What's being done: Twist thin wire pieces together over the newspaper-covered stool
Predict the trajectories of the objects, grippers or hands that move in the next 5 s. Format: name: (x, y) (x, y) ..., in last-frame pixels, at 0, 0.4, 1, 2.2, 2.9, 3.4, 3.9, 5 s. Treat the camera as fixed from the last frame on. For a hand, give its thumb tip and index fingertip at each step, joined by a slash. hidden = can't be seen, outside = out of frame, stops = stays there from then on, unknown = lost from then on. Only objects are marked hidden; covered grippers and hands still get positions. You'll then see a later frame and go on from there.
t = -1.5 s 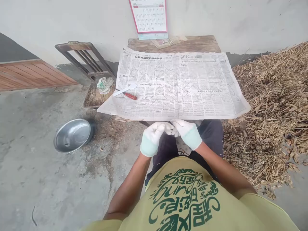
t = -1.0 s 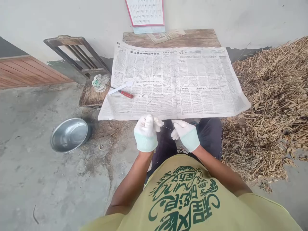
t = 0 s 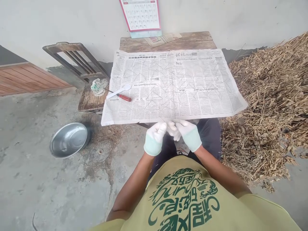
left hand: (166, 122)/(173, 128) (164, 121)/(169, 127) (170, 126)/(174, 126) (170, 125)/(172, 125) (171, 128)/(174, 125) (171, 130)/(176, 133) (170, 130)/(173, 125) (170, 132)/(171, 139)
right hand: (176, 123)/(171, 121) (174, 126)/(169, 124) (175, 125)/(170, 125) (176, 129)/(171, 128) (179, 129)/(173, 123) (179, 131)/(175, 130) (177, 132)/(175, 132) (180, 127)/(178, 123)

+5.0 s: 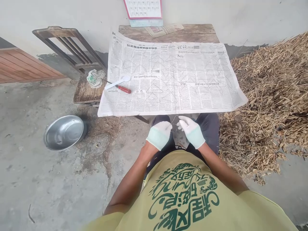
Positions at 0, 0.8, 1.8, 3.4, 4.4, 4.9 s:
thin wire piece: (174, 120) (177, 131) (174, 130) hidden hidden hidden
left hand: (170, 125)/(170, 132) (174, 132)/(174, 134) (170, 124)/(171, 122) unknown
right hand: (180, 121)/(178, 117) (182, 115)/(176, 123) (176, 124)/(178, 132) (176, 125)/(178, 132) (182, 132)/(178, 133) (181, 136)/(177, 135)

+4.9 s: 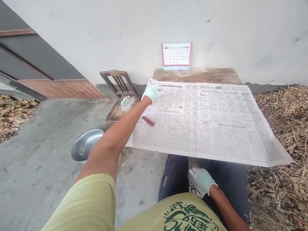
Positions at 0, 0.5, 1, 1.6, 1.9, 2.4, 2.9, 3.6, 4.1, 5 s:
thin wire piece: hidden (165, 103) (179, 115) (191, 128) (190, 131) (189, 136) (191, 136) (190, 142) (196, 142) (197, 136)
right hand: (196, 177)/(192, 174) (194, 170)/(192, 179) (204, 136)/(203, 127) (194, 140)/(186, 127) (189, 139)/(186, 136) (192, 135)/(191, 149) (198, 130)/(194, 141) (204, 130)/(196, 141) (211, 127)/(205, 137) (210, 128)/(211, 135)

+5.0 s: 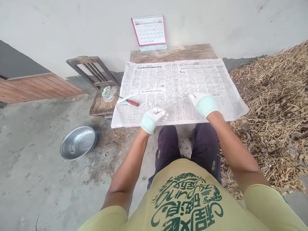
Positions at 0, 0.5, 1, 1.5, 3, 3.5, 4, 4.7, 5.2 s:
thin wire piece: (177, 106) (171, 111) (175, 114) (173, 117) (179, 124) (187, 130) (180, 133) (176, 130) (177, 125)
left hand: (167, 111)/(166, 115) (170, 111)/(166, 117) (172, 114)/(175, 118) (166, 110)/(169, 117) (171, 115)/(174, 129) (178, 124)/(178, 125) (175, 125)/(177, 124) (173, 123)/(175, 119) (173, 124)/(176, 122)
right hand: (188, 97)/(190, 104) (176, 110)/(172, 112) (179, 111)/(175, 108) (180, 116)/(177, 115) (192, 114)/(181, 121) (183, 116)/(178, 118) (188, 115)/(188, 112) (182, 129)/(178, 133) (180, 126)/(177, 125)

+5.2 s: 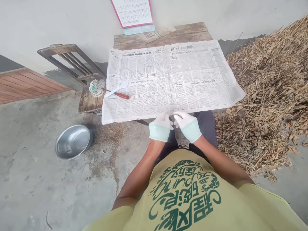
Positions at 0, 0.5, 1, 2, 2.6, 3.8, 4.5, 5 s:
thin wire piece: (171, 116) (173, 113) (172, 111) (171, 114) (171, 115) (176, 119) (179, 124) (175, 118)
left hand: (168, 115)/(171, 112) (170, 116)/(172, 112) (169, 115)/(169, 109) (174, 120)/(172, 112) (171, 118)/(171, 113) (172, 120)/(176, 122) (175, 120)/(177, 123) (170, 118)/(173, 116)
right hand: (175, 117)/(172, 116) (178, 116)/(172, 112) (179, 115)/(175, 113) (177, 118)/(173, 118) (178, 119)/(175, 120) (179, 114)/(175, 114) (180, 107)/(173, 111) (179, 117)/(177, 123)

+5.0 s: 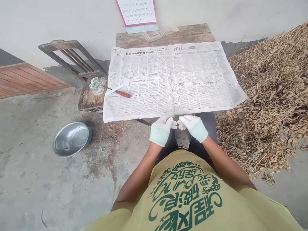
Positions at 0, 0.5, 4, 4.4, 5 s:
thin wire piece: hidden hidden hidden (139, 75) (175, 114)
right hand: (180, 118)/(178, 124) (178, 117)/(177, 124) (165, 135)/(166, 139) (178, 113)/(173, 120) (182, 108)/(179, 112)

